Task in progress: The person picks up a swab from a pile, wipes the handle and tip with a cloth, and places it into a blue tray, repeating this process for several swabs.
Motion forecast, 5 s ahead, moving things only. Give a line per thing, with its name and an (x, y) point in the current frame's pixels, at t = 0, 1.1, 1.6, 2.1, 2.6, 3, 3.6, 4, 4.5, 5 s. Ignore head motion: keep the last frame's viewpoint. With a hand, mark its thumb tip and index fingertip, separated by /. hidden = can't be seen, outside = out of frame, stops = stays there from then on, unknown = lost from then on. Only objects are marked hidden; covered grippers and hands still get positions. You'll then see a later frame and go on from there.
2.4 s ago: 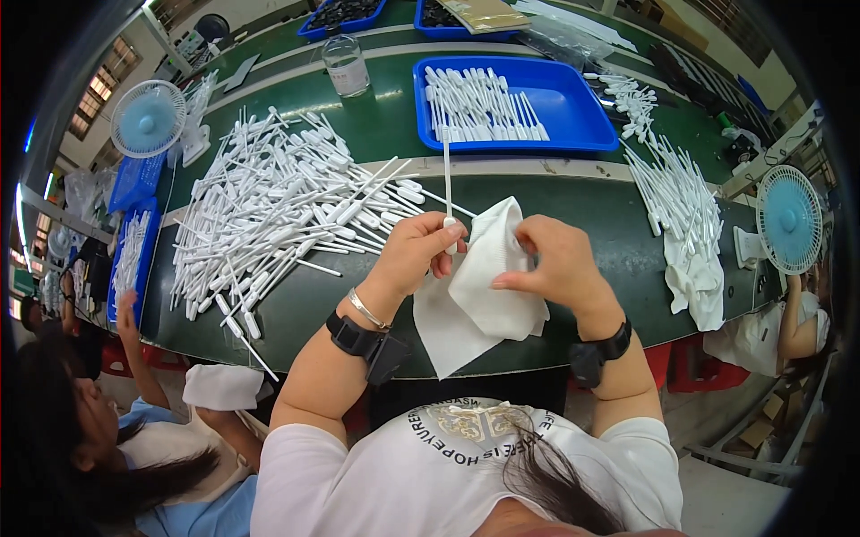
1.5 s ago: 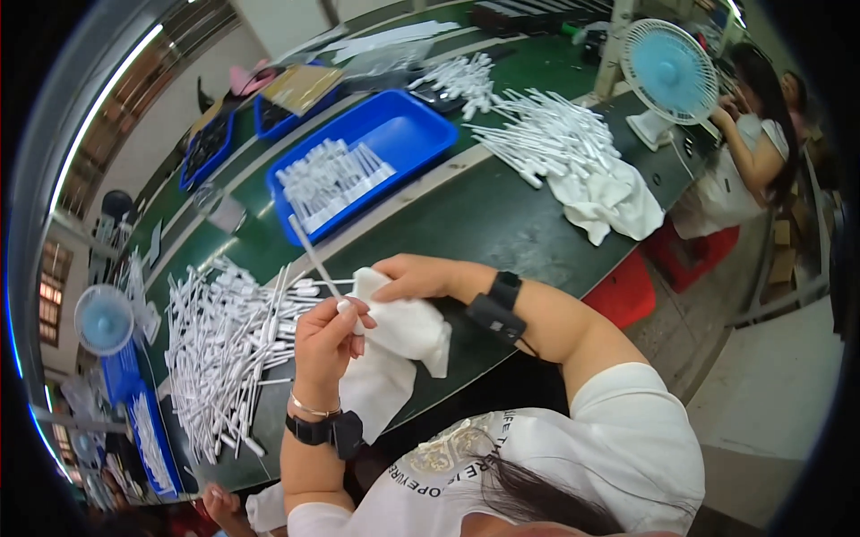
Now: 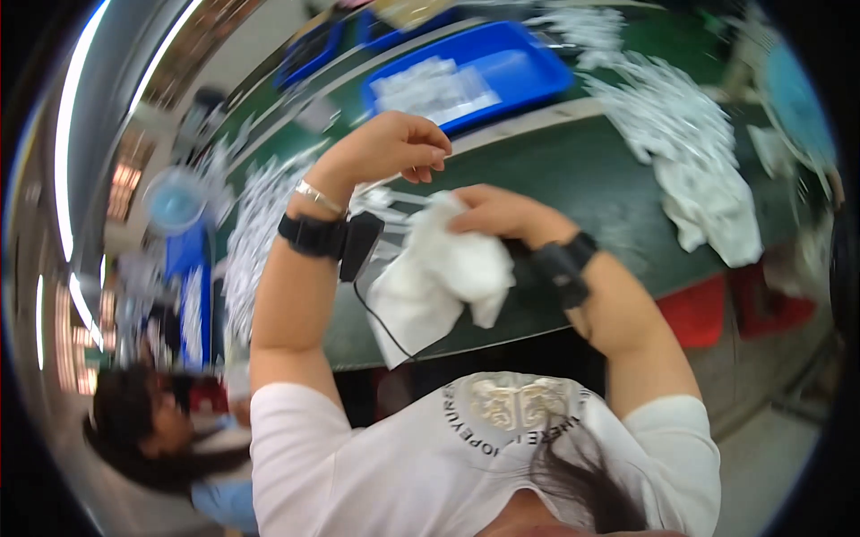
white wiping cloth: (441, 275) (434, 269) (458, 250) (447, 273) (452, 269) (465, 248) (434, 275) (431, 295) (441, 291) (437, 298)
white plastic swab: hidden (387, 196) (417, 190) (444, 200) (459, 202) (451, 249) (454, 206) (423, 207) (382, 226) (393, 229)
left hand: (434, 153)/(439, 152) (386, 233)/(393, 232) (423, 231)/(431, 234) (440, 248)/(444, 234) (442, 247)/(457, 244) (445, 257)/(456, 263) (439, 255)/(418, 213) (417, 250)/(409, 205) (366, 215)/(380, 214) (386, 224)/(398, 216)
right hand: (451, 230)/(435, 225) (458, 214)/(440, 211) (471, 193)/(455, 197) (437, 229)/(433, 223) (447, 214)/(441, 207) (476, 165)/(465, 164) (428, 235)/(421, 231) (430, 256)/(437, 244) (438, 261)/(433, 245) (428, 248)/(425, 241)

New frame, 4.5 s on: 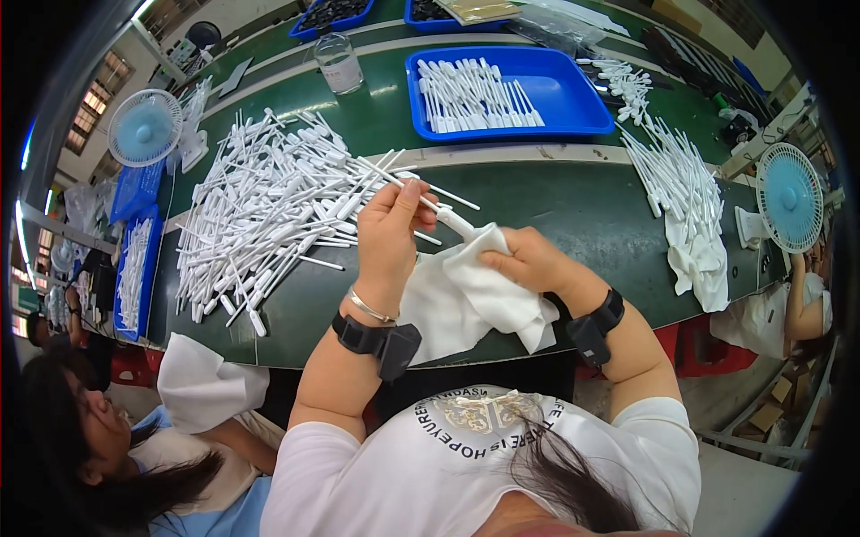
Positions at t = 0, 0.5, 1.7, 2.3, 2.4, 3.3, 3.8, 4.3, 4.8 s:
white wiping cloth: (477, 293) (477, 300) (476, 296) (476, 300) (473, 289) (473, 287) (469, 287) (471, 286) (488, 273)
white plastic swab: (433, 208) (449, 214) (448, 198) (474, 246) (468, 241) (496, 94) hidden hidden hidden
white plastic swab: hidden hidden hidden hidden hidden hidden (342, 187) (362, 161) (452, 156)
left hand: (425, 190)/(438, 195) (449, 207)/(460, 202) (464, 213)/(469, 200) (464, 265)/(460, 263) (456, 247)/(449, 248) (505, 97)/(495, 98) (344, 196)/(341, 192) (354, 198)/(352, 194) (462, 209)/(466, 215)
right hand: (483, 261)/(476, 243) (483, 245)/(474, 237) (486, 226)/(475, 227) (500, 206)/(501, 213) (499, 203)/(499, 208) (486, 209)/(485, 213) (496, 203)/(492, 207) (501, 202)/(497, 206) (518, 204)/(522, 198)

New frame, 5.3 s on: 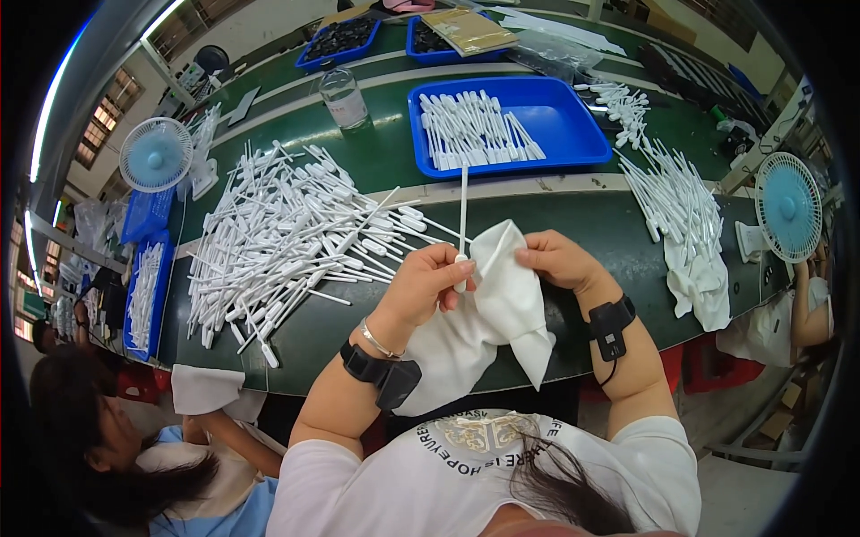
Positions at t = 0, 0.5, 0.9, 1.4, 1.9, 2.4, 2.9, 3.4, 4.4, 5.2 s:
white wiping cloth: (490, 306) (491, 304) (489, 304) (498, 317) (499, 301) (501, 294) (508, 301) (482, 337) (480, 328) (474, 321)
white plastic swab: (464, 222) (477, 224) (445, 205) (493, 239) (516, 243) (512, 256) (507, 267) (467, 242) (444, 244) (482, 122)
left hand: (469, 261)/(464, 274) (477, 265)/(473, 275) (465, 252)/(468, 254) (493, 272)/(500, 281) (499, 288)/(499, 289) (488, 284)/(483, 277) (488, 286)/(490, 286) (480, 266)/(478, 233) (431, 235)/(448, 237) (477, 106)/(481, 117)
right hand: (514, 257)/(502, 260) (506, 261)/(490, 244) (512, 276)/(494, 258) (512, 257)/(502, 245) (508, 243)/(504, 241) (518, 230)/(512, 234) (523, 236)/(510, 241) (472, 279)/(480, 272) (489, 266)/(482, 273) (489, 251)/(485, 254)

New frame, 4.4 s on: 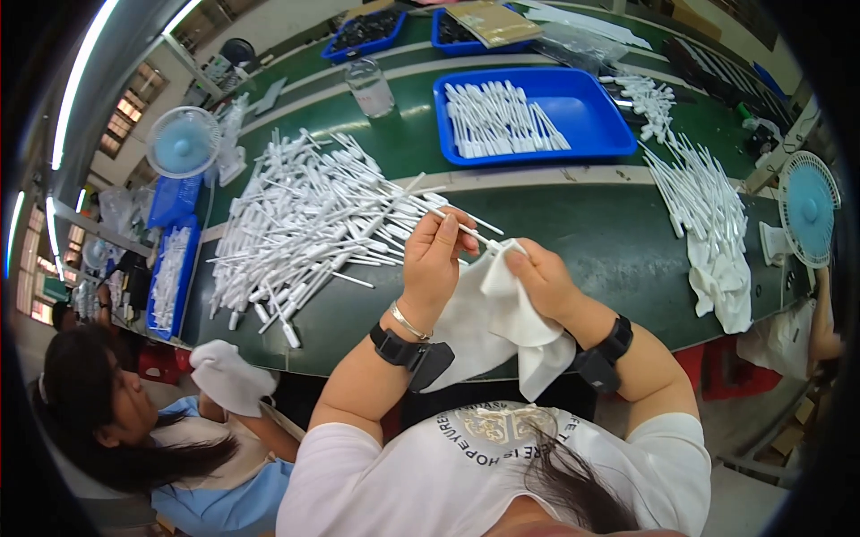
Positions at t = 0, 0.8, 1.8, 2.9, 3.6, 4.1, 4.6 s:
white wiping cloth: (497, 315) (493, 308) (480, 313) (492, 311) (519, 296) (523, 285) (529, 282)
white plastic swab: (465, 230) (504, 111) hidden hidden hidden hidden hidden
white plastic swab: (468, 215) (468, 215) (453, 210) (484, 196) (490, 200) (533, 247) (520, 269)
left hand: (452, 220)/(469, 223) (500, 95)/(504, 106) (417, 195)/(423, 192) (482, 240)/(483, 239) (489, 249)/(485, 255) (515, 279)/(519, 277) (504, 280)/(512, 290)
right hand: (509, 253)/(502, 261) (510, 239)/(506, 242) (499, 248)/(493, 247) (519, 251)/(520, 242) (538, 236)/(524, 235) (539, 224)/(530, 221) (550, 214)/(536, 220)

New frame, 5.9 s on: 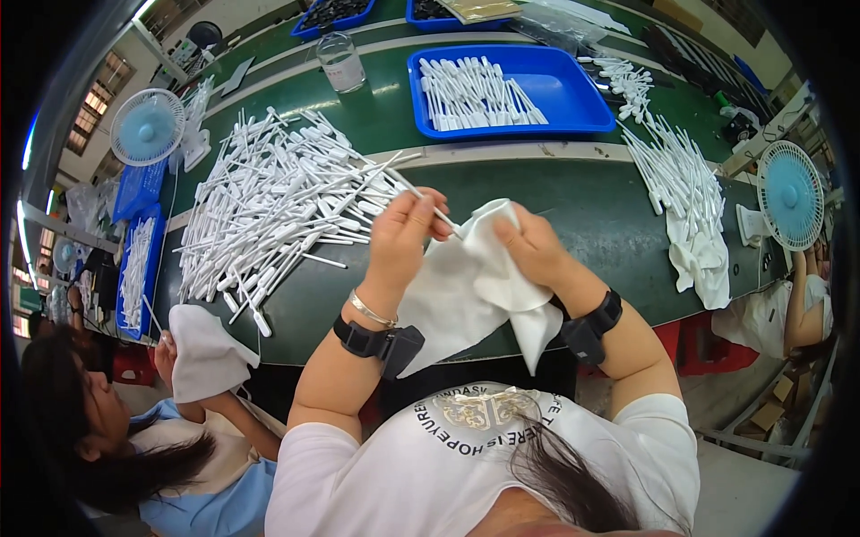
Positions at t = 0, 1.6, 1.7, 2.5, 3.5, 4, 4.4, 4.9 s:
white wiping cloth: (481, 285) (467, 288) (467, 289) (461, 291) (493, 284) (491, 283) (516, 250) (487, 279)
white plastic swab: hidden hidden hidden (390, 149) (504, 203) (516, 208) (502, 227) (517, 205)
left hand: (426, 201)/(439, 201) (484, 90)/(478, 97) (459, 99)/(453, 106) (381, 198)/(382, 202) (490, 251)/(489, 248) (478, 236)/(490, 237) (480, 235)/(494, 251) (476, 230)/(494, 231)
right hand: (483, 239)/(481, 232) (485, 227)/(481, 221) (484, 227)/(479, 221) (485, 222)/(478, 220) (490, 220)/(485, 218) (490, 229)/(484, 222) (560, 171)/(542, 170) (493, 222)/(483, 215)

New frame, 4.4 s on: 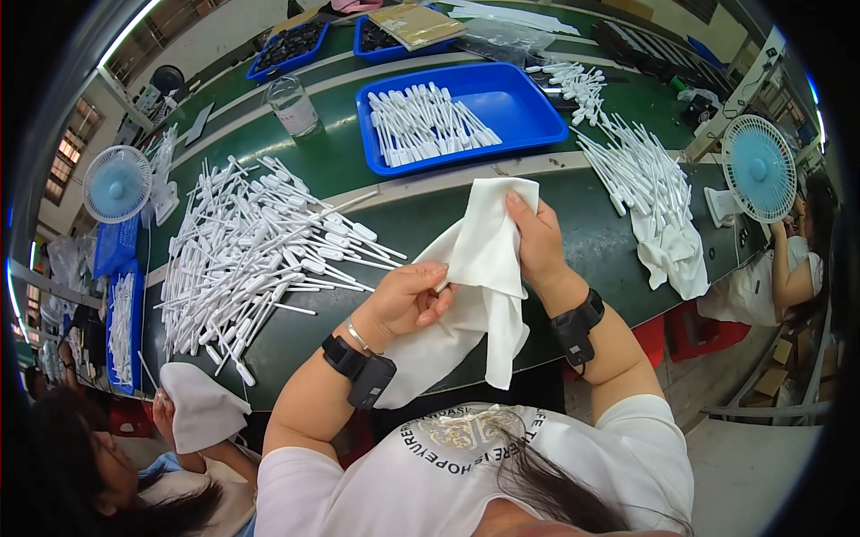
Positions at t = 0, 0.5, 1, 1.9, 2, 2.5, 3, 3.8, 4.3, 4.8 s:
white wiping cloth: (477, 279) (452, 310) (444, 335) (443, 331) (448, 322) (433, 313) (433, 318) (427, 320) (428, 315) (439, 308)
white plastic swab: (461, 258) (474, 234) (418, 256) (394, 253) (403, 250) (454, 120) (432, 105) hidden hidden hidden
white plastic swab: hidden hidden hidden hidden hidden hidden hidden (330, 271) (322, 293) (412, 214)
left hand: (440, 268)/(456, 282) (437, 263)/(456, 261) (405, 240)/(416, 244) (379, 242)/(387, 242) (396, 248)/(400, 245) (464, 132)/(480, 127) (434, 98)/(441, 93) (314, 266)/(316, 260) (293, 291)/(294, 285) (391, 266)/(392, 260)
right hand: (513, 194)/(495, 195) (451, 254)/(442, 248) (433, 289)/(439, 278) (436, 271)/(432, 266) (443, 257)/(436, 256) (449, 234)/(440, 234) (434, 254)/(428, 244) (448, 242)/(439, 240) (453, 240)/(450, 232) (467, 247)/(459, 242)

